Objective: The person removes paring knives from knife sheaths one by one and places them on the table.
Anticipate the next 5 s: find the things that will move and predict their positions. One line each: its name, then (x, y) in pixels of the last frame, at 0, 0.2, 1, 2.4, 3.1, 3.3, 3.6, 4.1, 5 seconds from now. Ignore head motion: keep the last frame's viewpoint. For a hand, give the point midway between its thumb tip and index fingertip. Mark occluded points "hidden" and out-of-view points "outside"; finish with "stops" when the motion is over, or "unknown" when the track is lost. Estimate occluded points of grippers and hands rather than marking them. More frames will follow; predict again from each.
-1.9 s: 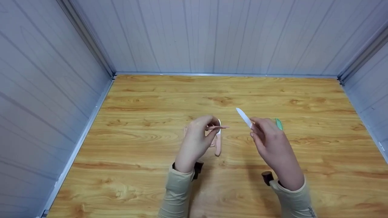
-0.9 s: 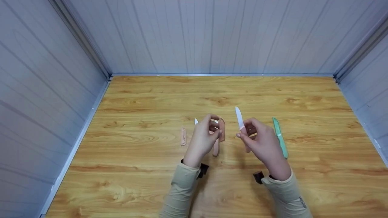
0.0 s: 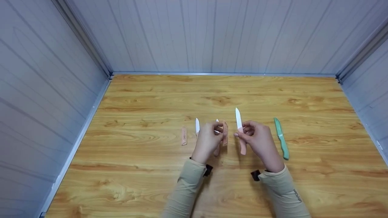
pink paring knife with white blade: (241, 131) (241, 131) (236, 137) (234, 137) stops

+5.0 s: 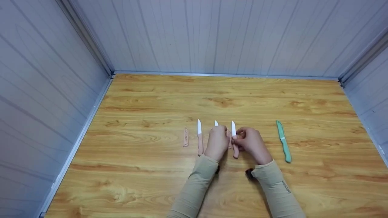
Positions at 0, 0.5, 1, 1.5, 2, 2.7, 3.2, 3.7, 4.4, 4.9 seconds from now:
left hand: (226, 133) (225, 131) (225, 126) (228, 125) (233, 121) (249, 125) (263, 129) (275, 131) unknown
right hand: (232, 136) (233, 136) (235, 132) (235, 129) (234, 128) (243, 135) (258, 144) (271, 148) (279, 153) (279, 153)

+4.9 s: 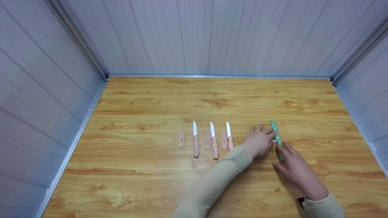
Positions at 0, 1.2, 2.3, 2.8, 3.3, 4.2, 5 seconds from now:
green paring knife with white blade: (278, 140) (279, 140) (278, 140) (281, 137) (281, 137) (275, 139) (259, 141)
green knife sheath: (274, 127) (274, 128) (274, 128) (274, 127) (271, 126) (267, 131) (251, 140)
right hand: (274, 152) (273, 151) (279, 146) (283, 142) (283, 141) (277, 142) (265, 142)

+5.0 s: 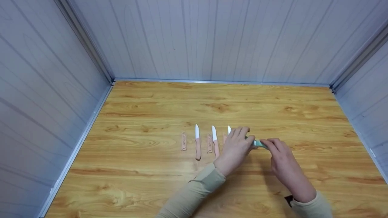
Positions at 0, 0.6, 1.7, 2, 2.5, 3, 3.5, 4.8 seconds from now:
green paring knife with white blade: (259, 144) (250, 143) (240, 136) (240, 135) (239, 133) (240, 132) stops
green knife sheath: (252, 143) (243, 143) (231, 137) (232, 136) (230, 133) stops
left hand: (252, 143) (243, 143) (235, 136) (235, 134) (233, 132) (232, 131) stops
right hand: (266, 146) (253, 145) (243, 137) (239, 135) (238, 132) (240, 131) stops

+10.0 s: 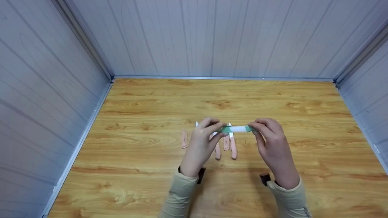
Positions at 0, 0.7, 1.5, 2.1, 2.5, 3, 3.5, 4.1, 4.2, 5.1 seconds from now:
green paring knife with white blade: (247, 128) (255, 126) (256, 126) (257, 125) (253, 127) (245, 130) (246, 130) (245, 134) (245, 135) (252, 138)
green knife sheath: (224, 130) (219, 127) (218, 125) (220, 126) (220, 127) (222, 127) (231, 132) (230, 132) (231, 133) (236, 138)
left hand: (226, 128) (220, 125) (221, 124) (220, 124) (221, 127) (224, 126) (230, 128) (229, 128) (229, 129) (234, 135)
right hand: (249, 127) (256, 125) (256, 126) (252, 125) (247, 128) (238, 130) (240, 128) (241, 131) (242, 132) (249, 135)

